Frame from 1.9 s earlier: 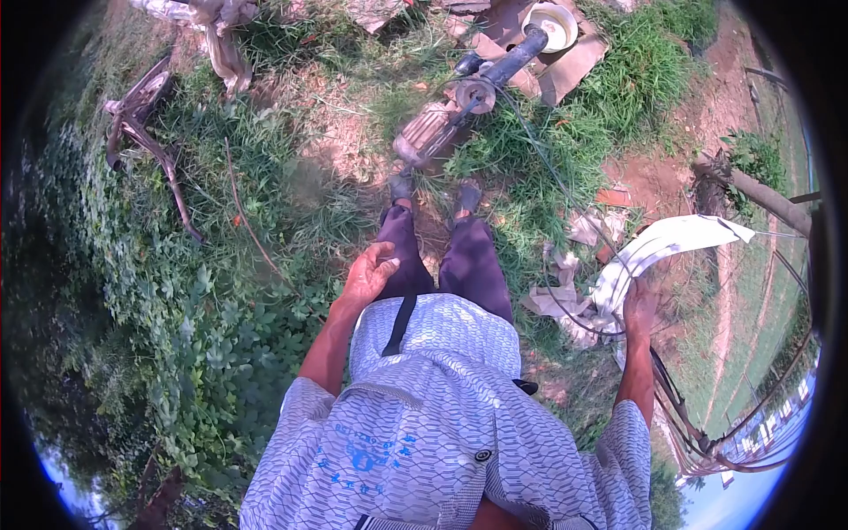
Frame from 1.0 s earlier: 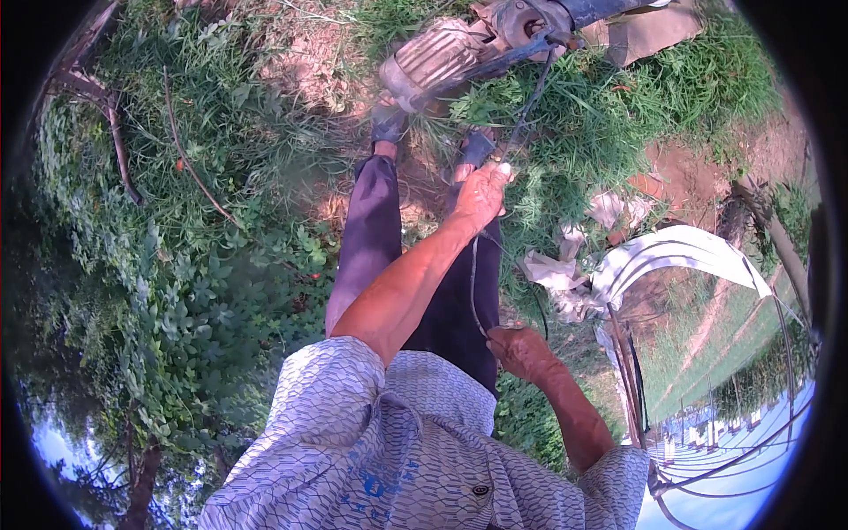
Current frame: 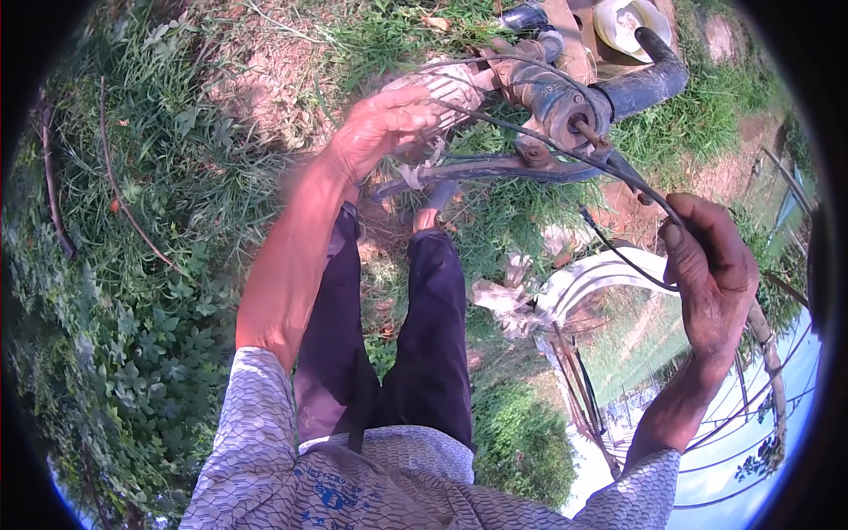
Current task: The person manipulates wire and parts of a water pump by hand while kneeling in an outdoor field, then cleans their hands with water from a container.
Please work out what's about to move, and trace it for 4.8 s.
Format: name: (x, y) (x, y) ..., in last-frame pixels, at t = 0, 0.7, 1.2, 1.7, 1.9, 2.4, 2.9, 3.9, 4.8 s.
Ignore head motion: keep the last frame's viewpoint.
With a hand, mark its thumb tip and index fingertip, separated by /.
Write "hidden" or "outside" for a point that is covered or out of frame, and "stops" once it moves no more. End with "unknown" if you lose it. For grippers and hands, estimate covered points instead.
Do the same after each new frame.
black power cable: (550, 143) (539, 67) (539, 65) (524, 69) (530, 76) (503, 81) (545, 75) (505, 80) (512, 65)
left hand: (416, 112)/(428, 92) (407, 95)/(405, 91) (362, 201)/(362, 208) (380, 206)/(381, 206) (416, 209)/(417, 204) (371, 132)/(362, 123) (501, 111)/(495, 99) (472, 92)/(469, 83) (497, 119)/(519, 89)
right hand: (669, 229)/(674, 201) (571, 205)/(564, 194) (584, 254)/(574, 249) (505, 236)/(498, 238) (465, 178)/(458, 178) (413, 177)/(419, 162) (594, 118)/(597, 98) (530, 85)/(535, 69) (537, 73)/(531, 61)

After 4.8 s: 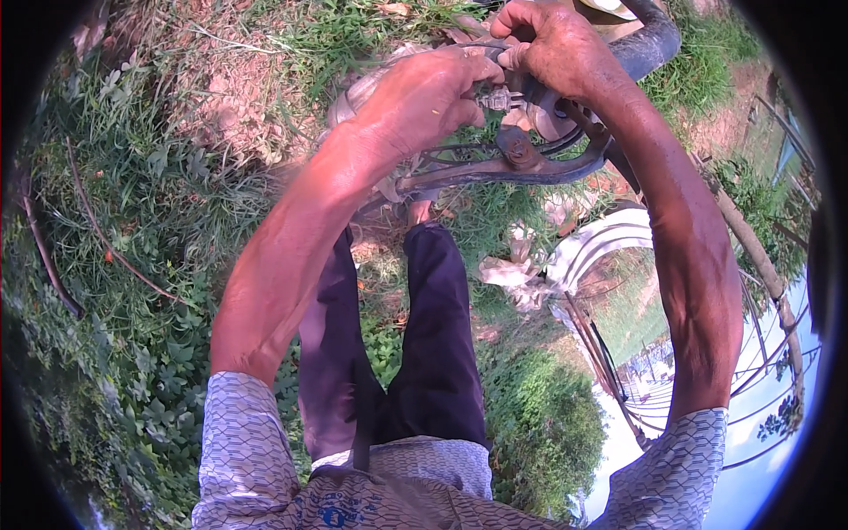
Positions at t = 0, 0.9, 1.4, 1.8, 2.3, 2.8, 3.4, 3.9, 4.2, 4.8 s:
black power cable: (488, 48) (514, 72) (529, 65) (532, 84) stops
long black pipe with elbow: (649, 46) (649, 46) (623, 56) (632, 56) (638, 56) (620, 54) (647, 66) (615, 55) (689, 57) outside
left hand: (479, 111)/(500, 74) (473, 73)/(466, 48) (525, 125)/(489, 75) (497, 126)/(497, 99) (472, 123)/(477, 113) (455, 134)/(461, 123) (441, 144)/(446, 131) (454, 152)/(459, 140) (445, 176)/(447, 166) (434, 202)/(431, 188)
right hand: (518, 55)/(509, 41) (655, 61)/(657, 70) (644, 8)/(634, 8) (644, 12)/(642, 14) (634, 15)/(632, 13) (624, 15)/(619, 15) (647, 36)/(652, 39) (610, 17)/(606, 13) (684, 34)/(688, 31) outside

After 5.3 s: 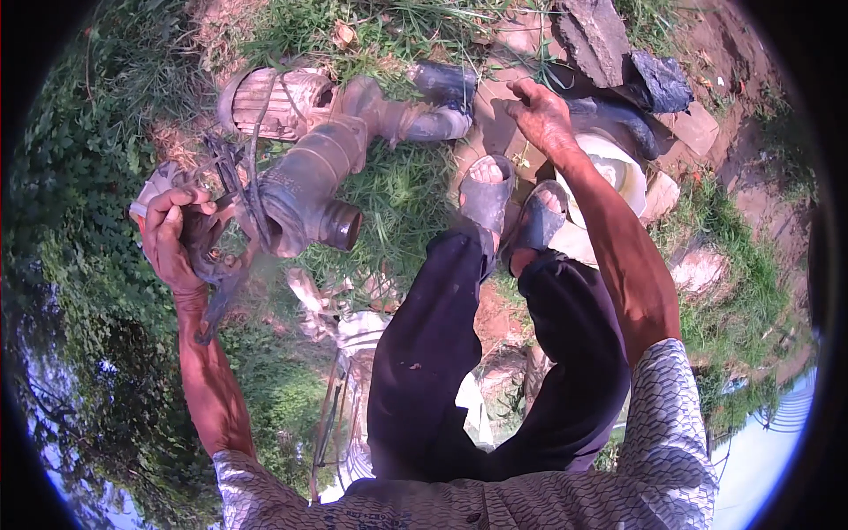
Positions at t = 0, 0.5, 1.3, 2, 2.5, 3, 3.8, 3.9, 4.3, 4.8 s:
short black pipe elbow: (445, 82) (426, 72) (552, 102) (507, 110) stops
dark blue binding cord: (469, 117) (469, 117) (469, 117) (460, 103) (477, 101) (476, 94) (445, 76) (446, 76) (450, 77) (444, 85)
left hand: (173, 213)/(184, 197) (170, 244)/(136, 204) (429, 113)/(426, 96) (427, 107)/(436, 93) (440, 95)/(449, 84) unknown
right hand: (508, 104)/(513, 82) (454, 76)/(435, 45) (582, 104)/(585, 83) (484, 95)/(482, 92) (502, 94)/(500, 100) (500, 92)/(498, 80) (426, 40)/(423, 37) (426, 45)/(424, 37) (453, 94)/(460, 94) (448, 96)/(453, 99)

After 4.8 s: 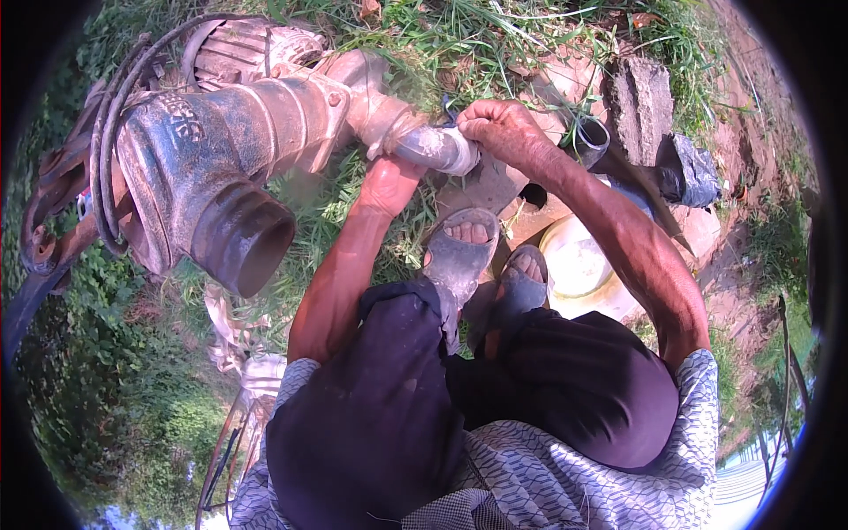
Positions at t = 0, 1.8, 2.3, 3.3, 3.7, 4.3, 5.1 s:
dark blue binding cord: (452, 113) (495, 107) (427, 92) (534, 133) (459, 30) (453, 104) (431, 112)
left hand: (402, 131)/(415, 118) (381, 166)/(393, 163) (373, 119)/(407, 112) (393, 200)/(404, 199) (397, 149)/(399, 137) (435, 140)/(437, 120) (363, 214)/(375, 208)
right hand: (457, 124)/(460, 130) (542, 95)/(541, 106) (399, 46)/(398, 57) (569, 135)/(567, 146) outside (436, 48)/(432, 54) (491, 80)/(494, 93)

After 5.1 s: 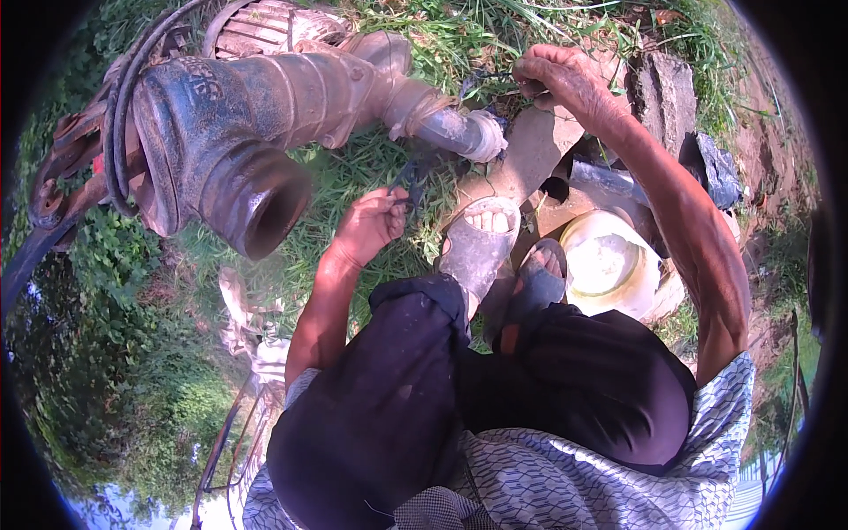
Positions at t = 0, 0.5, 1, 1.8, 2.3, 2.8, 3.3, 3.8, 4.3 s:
dark blue binding cord: (457, 99) (498, 202) (545, 82) (501, 122) (438, 161) (524, 226) (616, 22) (675, 54) (671, 109)
left hand: (385, 198)/(398, 192) (511, 288)/(524, 276) (444, 136)/(457, 132) (432, 120)/(439, 107) (414, 163)/(415, 155) (515, 262)/(509, 255) (452, 163)/(453, 159) (571, 83)/(538, 22) (654, 74)/(675, 95)
right hand: (518, 68)/(521, 82) (492, 207)/(484, 211) (632, 62)/(628, 62) (455, 110)/(461, 106) (479, 72)/(476, 73) (518, 217)/(510, 209) (674, 20)/(659, 10) (720, 45)/(710, 19) (702, 159)/(704, 93)

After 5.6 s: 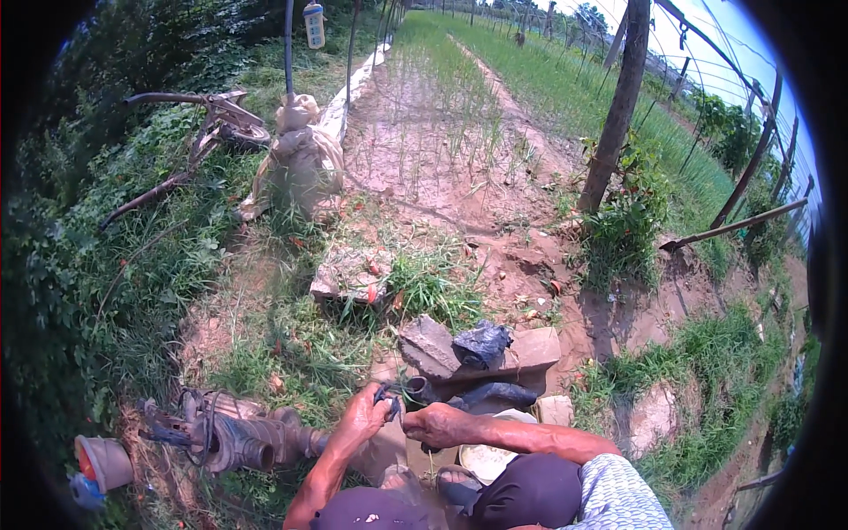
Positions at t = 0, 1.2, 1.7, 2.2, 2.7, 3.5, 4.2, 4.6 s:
dark blue binding cord: (390, 403) (445, 399) (374, 427) (371, 428) (365, 415) (356, 395) hidden hidden
whitish plastic wrapping strip: (353, 438) (353, 438) (355, 440) (355, 438) (345, 436) (341, 417) (364, 439) (333, 421)
left hand: (389, 398)/(388, 394) (393, 454)/(390, 443) (356, 456)/(346, 444) (377, 452)/(380, 451) (331, 446)/(331, 439) (353, 464)/(357, 463) (379, 455)/(381, 444) (343, 463)/(342, 455)
right hand: (412, 432)/(414, 429) (441, 382)/(433, 385) (373, 438)/(362, 425) (367, 440)/(370, 440) (332, 437)/(333, 435) (349, 412)/(352, 407) (383, 464)/(365, 442) (340, 420)/(338, 408)

